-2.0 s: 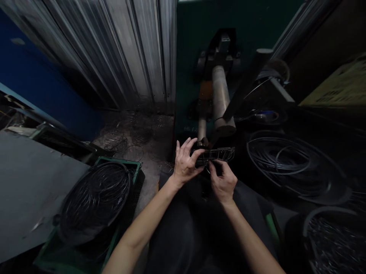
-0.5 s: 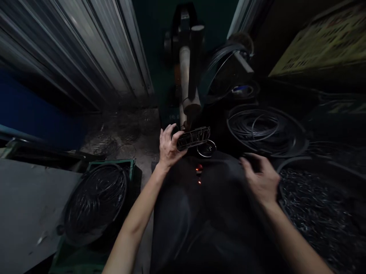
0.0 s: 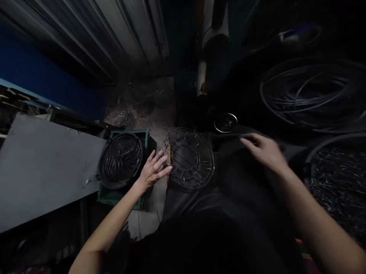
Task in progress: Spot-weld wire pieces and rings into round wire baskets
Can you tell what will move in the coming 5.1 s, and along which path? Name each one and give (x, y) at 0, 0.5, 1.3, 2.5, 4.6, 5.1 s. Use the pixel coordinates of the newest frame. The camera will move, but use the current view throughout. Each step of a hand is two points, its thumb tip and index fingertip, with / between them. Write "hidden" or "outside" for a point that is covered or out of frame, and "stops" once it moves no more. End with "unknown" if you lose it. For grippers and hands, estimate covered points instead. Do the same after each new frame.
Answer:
round wire basket: (189, 158) (182, 162) (197, 136) (176, 87) (176, 87) (178, 82)
left hand: (163, 168)/(170, 167) (155, 164)/(151, 152) (145, 123)/(138, 117) (114, 28)/(96, 19) (126, 35)/(114, 41) (136, 16)/outside

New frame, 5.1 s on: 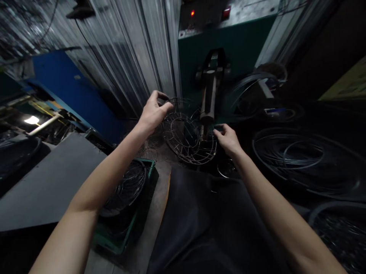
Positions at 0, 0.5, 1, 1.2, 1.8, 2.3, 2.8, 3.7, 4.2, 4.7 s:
round wire basket: (188, 132) (191, 125) (190, 134) (189, 136) (185, 138) (185, 138) (185, 137) (179, 128) (189, 184) (207, 186)
left hand: (172, 105)/(166, 99) (170, 102)/(170, 93) (159, 125)/(158, 118) (158, 130)/(158, 123) (155, 135)/(153, 130) (155, 137)/(153, 132) (155, 136)/(151, 131) (164, 97)/(170, 85) (170, 147)/(166, 133) (190, 146)/(186, 134)
right hand: (213, 131)/(214, 128) (218, 122)/(218, 120) (216, 143)/(218, 141) (216, 140)/(217, 140) (213, 140)/(217, 141) (212, 139)/(217, 140) (211, 139)/(216, 141) (243, 174)/(245, 175) (252, 170)/(252, 169) (222, 145)/(221, 146)

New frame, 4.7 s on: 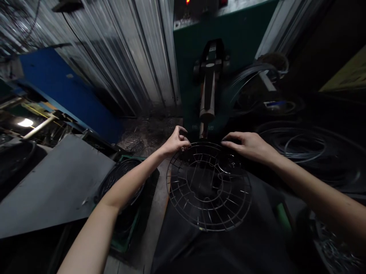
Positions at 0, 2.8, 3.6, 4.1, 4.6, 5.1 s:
round wire basket: (209, 185) (217, 162) (215, 164) (217, 164) (221, 166) (200, 157)
left hand: (190, 145)/(185, 133) (197, 120)/(199, 109) (200, 119)/(202, 110) (199, 120)/(200, 109) (201, 121)/(201, 109) (198, 121)/(203, 110)
right hand: (222, 143)/(221, 144) (217, 119)/(218, 124) (208, 130)/(208, 127) stops

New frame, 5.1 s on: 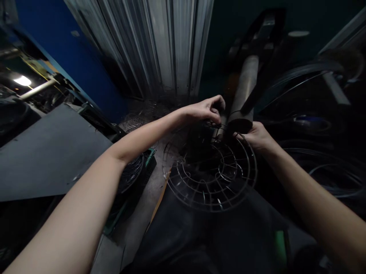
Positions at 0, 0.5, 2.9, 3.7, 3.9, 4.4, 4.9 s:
round wire basket: (209, 165) (209, 161) (208, 166) (209, 168) (216, 172) (209, 164) (210, 166)
right hand: (228, 135)/(232, 132) (231, 134)/(230, 129) (227, 143)/(239, 143) (222, 143)/(237, 144) (225, 142)/(240, 143) stops

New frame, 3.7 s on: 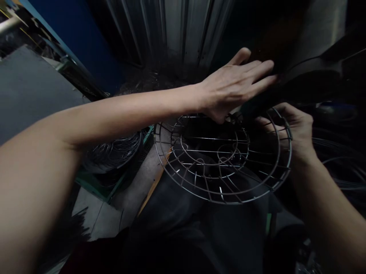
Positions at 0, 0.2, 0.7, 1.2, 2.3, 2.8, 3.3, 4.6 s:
round wire basket: (221, 150) (229, 155) (221, 145) (221, 147) (217, 146) (218, 148) (217, 148) (214, 146)
right hand: (249, 119)/(267, 122) (252, 118)/(269, 122) (252, 117)/(269, 121) (251, 118)/(266, 121) (262, 114)/(263, 115) (258, 115)/(259, 117) (258, 113)/(259, 115) (274, 125)/(270, 119)

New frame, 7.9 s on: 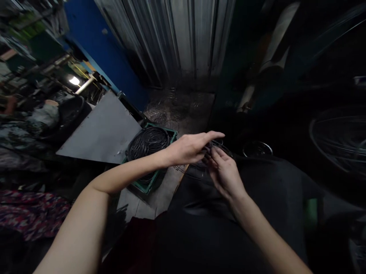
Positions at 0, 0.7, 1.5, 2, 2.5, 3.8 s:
round wire basket: (207, 157) (212, 176) (222, 173) (222, 172) (219, 172) (222, 173)
left hand: (202, 149)/(221, 133) (208, 158)/(212, 160) (224, 174)/(222, 176) (227, 176)/(223, 178) (224, 191)/(223, 191) (218, 196)/(227, 190)
right hand: (211, 148)/(208, 147) (219, 151)/(215, 153) (234, 167)/(228, 166) (235, 170)/(228, 168) (236, 183)/(229, 180) (246, 181)/(245, 182)

